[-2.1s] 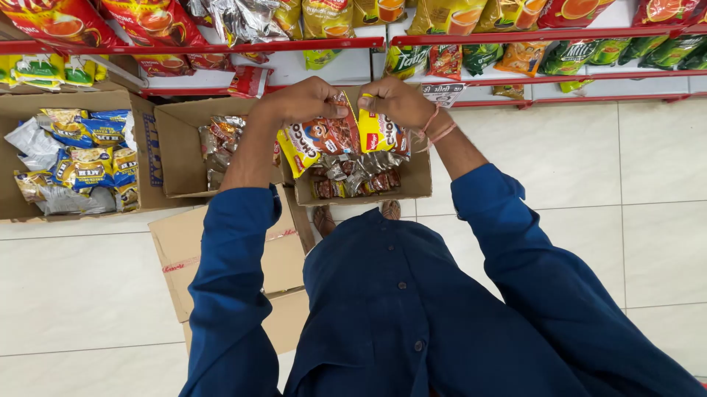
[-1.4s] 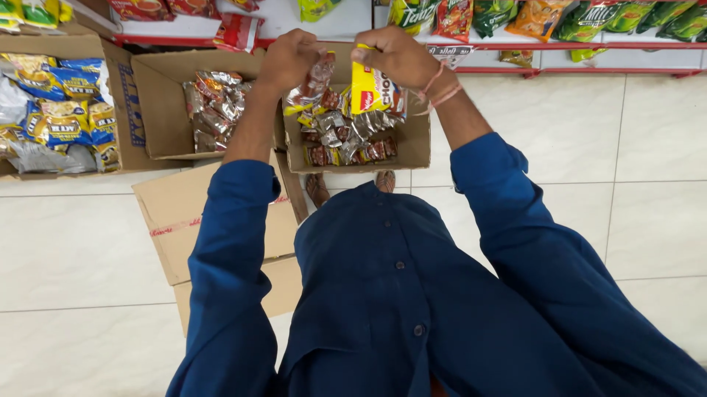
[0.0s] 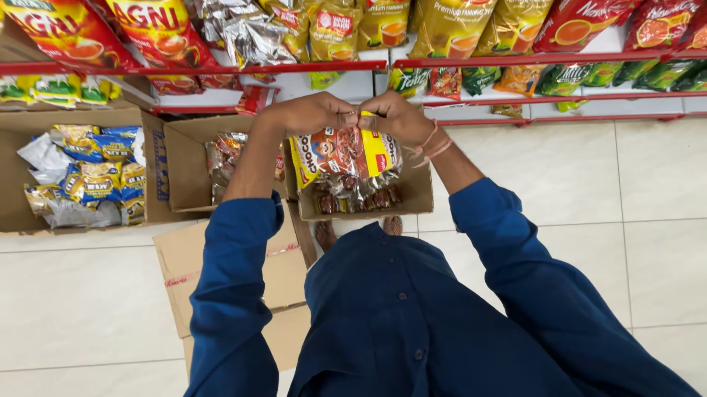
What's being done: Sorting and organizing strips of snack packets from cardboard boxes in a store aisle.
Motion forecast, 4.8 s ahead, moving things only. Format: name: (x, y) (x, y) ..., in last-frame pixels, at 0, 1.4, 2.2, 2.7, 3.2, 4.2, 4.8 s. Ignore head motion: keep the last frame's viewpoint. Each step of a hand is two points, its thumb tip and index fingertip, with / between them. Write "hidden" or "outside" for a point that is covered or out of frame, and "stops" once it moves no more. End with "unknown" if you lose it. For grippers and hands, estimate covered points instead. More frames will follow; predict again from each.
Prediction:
strip of yellow Chocos packets: (373, 157) (375, 155) (355, 171) (360, 189) (377, 176) (385, 167) (385, 169)
single Chocos packet 3: hidden hidden (351, 170) (350, 189) (334, 175) (324, 160) (330, 155)
left hand: (354, 123)/(358, 130) (340, 131)/(340, 125) (345, 129)/(359, 146) (369, 178)/(370, 167) (365, 152)/(366, 156) (350, 157)/(344, 149) (351, 142)/(347, 138)
right hand: (358, 124)/(367, 133) (352, 124)/(359, 129) (331, 147)/(332, 148) (353, 155)/(333, 135) (368, 141)/(370, 159) (362, 147)/(365, 145) (366, 147)/(370, 145)

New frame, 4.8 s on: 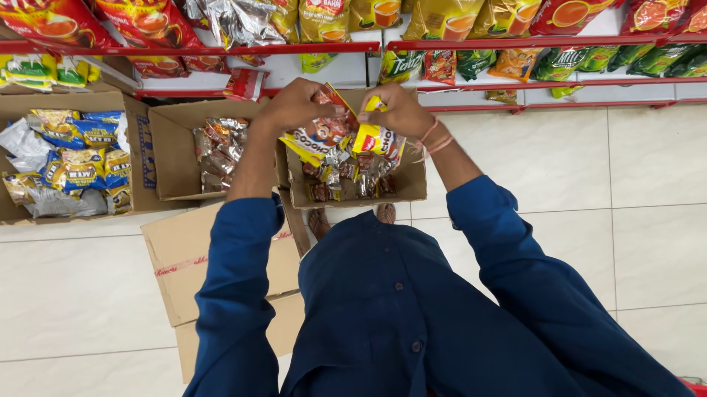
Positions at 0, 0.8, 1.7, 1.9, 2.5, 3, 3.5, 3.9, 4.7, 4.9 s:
strip of yellow Chocos packets: (378, 143) (350, 151) (361, 167) (360, 154) (393, 125) (403, 124) (377, 141) (364, 144) (350, 168) (353, 162)
single Chocos packet 3: (320, 128) (316, 155) hidden hidden hidden hidden hidden hidden hidden hidden
single Chocos packet 4: hidden hidden (344, 168) (341, 153) (329, 122) (321, 125) (321, 131) (324, 127) hidden hidden
left hand: (342, 114)/(338, 111) (325, 110)/(328, 127) (360, 143)/(369, 137) (373, 133)/(362, 129) (362, 93)/(362, 93) (347, 101)/(344, 98) (334, 95)/(329, 93) (322, 97)/(321, 90) (367, 131)/(371, 133) (367, 140)/(373, 132)
right hand: (358, 119)/(362, 117) (327, 127)/(334, 130) (348, 111)/(345, 87) (366, 110)/(342, 110) (373, 85)/(377, 95) (385, 89)/(386, 96) (348, 114)/(336, 103) (336, 118)/(328, 106) (320, 153)/(320, 124) (343, 123)/(326, 99)

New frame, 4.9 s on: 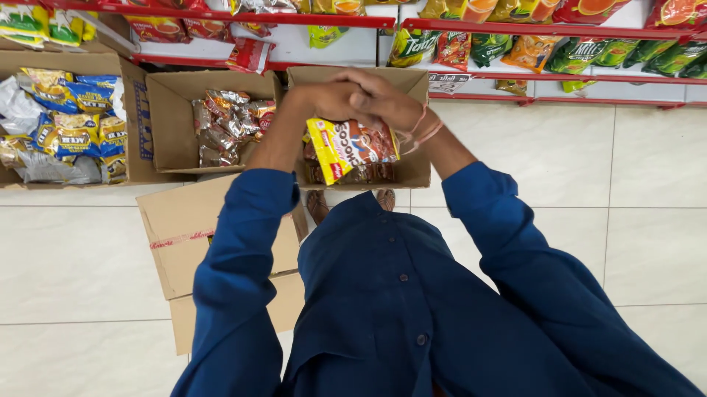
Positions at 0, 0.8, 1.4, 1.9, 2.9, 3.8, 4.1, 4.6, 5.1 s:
strip of yellow Chocos packets: (356, 148) (381, 128) (386, 119) (398, 116) (350, 151) (360, 118) (361, 113) (366, 101) (372, 102)
single Chocos packet 5: (349, 147) (330, 124) (337, 115) (313, 112) hidden hidden hidden hidden hidden
single Chocos packet 6: hidden hidden hidden hidden (347, 150) (333, 118) (336, 109) (319, 94) (298, 86)
left hand: (371, 125)/(377, 116) (367, 96)/(358, 100) (355, 78)/(353, 88) (327, 73)/(323, 79) (352, 105)/(359, 122) (358, 84)/(357, 81) (347, 71)/(350, 70) (314, 54)/(318, 58) (289, 49)/(291, 54)
right hand: (349, 105)/(332, 78) (363, 99)/(366, 103) (367, 87)/(366, 90) (379, 78)/(382, 88) (323, 141)/(323, 138) (358, 90)/(362, 79) (355, 78)/(362, 79) (373, 63)/(381, 68) (376, 60)/(380, 65)

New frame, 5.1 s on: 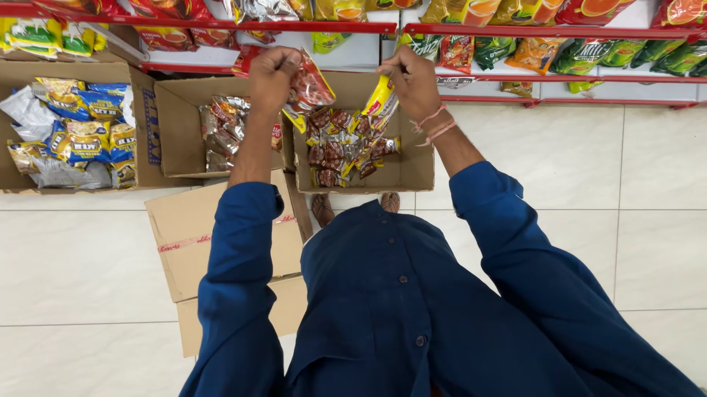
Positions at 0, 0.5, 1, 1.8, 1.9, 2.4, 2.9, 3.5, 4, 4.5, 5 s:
strip of yellow Chocos packets: (380, 105) (352, 117) (345, 146) (379, 117) (385, 114) (404, 106) (405, 109) (398, 105) (401, 92) (398, 94) (379, 109)
single Chocos packet 7: hidden hidden (342, 143) (336, 109) (340, 104) (359, 96) (360, 102) (355, 100) (354, 91) (348, 90) (322, 102)
left hand: (298, 53)/(300, 58) (334, 77)/(329, 98) (352, 100)/(358, 114) (368, 83)/(368, 81) (372, 77)/(375, 80) (384, 73)/(384, 73) (384, 75)/(384, 75) (377, 73)/(374, 73) (377, 57)/(378, 60) (368, 61)/(362, 59) (328, 81)/(325, 75)
right hand: (384, 63)/(388, 68) (345, 84)/(349, 84) (324, 126)/(325, 115) (377, 83)/(381, 84) (381, 80)/(387, 81) (393, 67)/(400, 73) (395, 70)/(403, 76) (382, 69)/(390, 73) (386, 57)/(392, 58) (383, 62)/(391, 62) (363, 79)/(371, 79)

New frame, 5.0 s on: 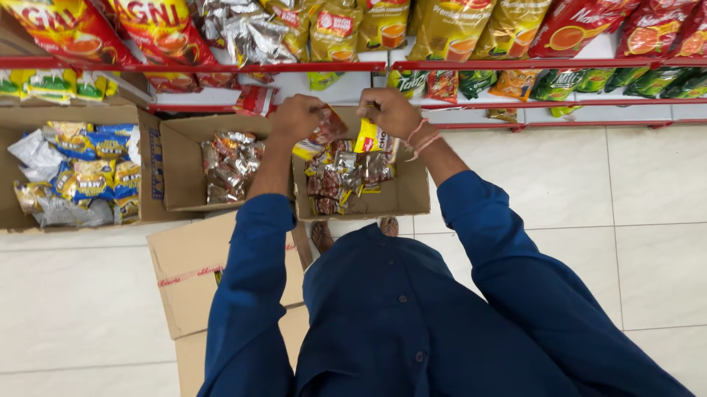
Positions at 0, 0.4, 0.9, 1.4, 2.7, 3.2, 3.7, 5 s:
strip of yellow Chocos packets: (374, 139) (349, 153) (347, 164) (354, 141) (397, 133) (408, 132) (395, 130) (373, 145)
single Chocos packet 8: hidden hidden (342, 161) (343, 140) (352, 124) (319, 122) (333, 125) hidden
left hand: (326, 114)/(323, 110) (332, 116)/(338, 141) (342, 122)/(347, 128) (364, 125)/(364, 121) (374, 102)/(369, 103) (327, 96)/(324, 93) (342, 103)/(340, 102) (375, 114)/(381, 114)
right hand: (358, 112)/(366, 111) (336, 132)/(335, 131) (323, 149)/(323, 144) (362, 102)/(352, 88) (386, 100)/(389, 102) (395, 98)/(400, 101) (378, 97)/(383, 98) (357, 122)/(357, 71)

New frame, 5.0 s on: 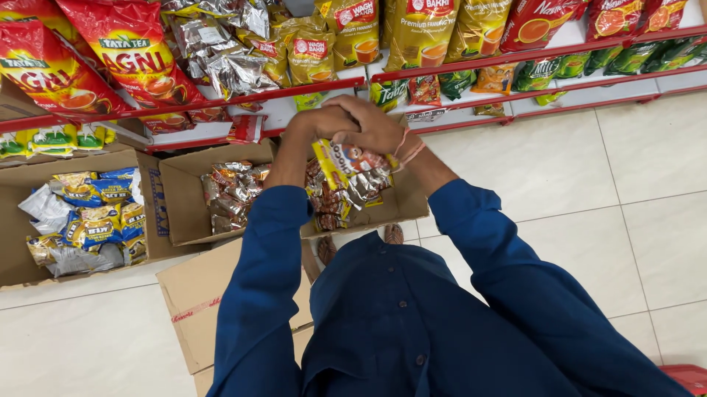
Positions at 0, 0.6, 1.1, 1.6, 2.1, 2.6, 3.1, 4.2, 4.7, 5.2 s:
strip of yellow Chocos packets: (356, 163) (366, 154) (367, 149) (369, 146) (367, 138) (357, 145) (348, 163) (358, 155) (361, 145) (358, 146)
single Chocos packet 9: (348, 160) (328, 153) (332, 149) (332, 142) (306, 142) hidden hidden hidden hidden hidden
single Chocos packet 10: hidden hidden hidden hidden hidden hidden (345, 161) (321, 155) (323, 150) (317, 146)
left hand: (355, 134)/(361, 132) (342, 131)/(345, 129) (347, 122)/(345, 122) (342, 118)/(343, 119) (301, 117)/(299, 118) (337, 116)/(342, 114) (342, 112)/(351, 120) (340, 128)/(336, 137) (341, 123)/(333, 131) (324, 121)/(320, 124)
right hand: (332, 146)/(326, 97) (349, 129)/(352, 126) (354, 124)/(351, 123) (358, 119)/(352, 119) (362, 117)/(353, 117) (351, 124)/(343, 126) (337, 143)/(332, 146) (342, 122)/(347, 129) (345, 115)/(346, 115) (343, 114)/(348, 116)

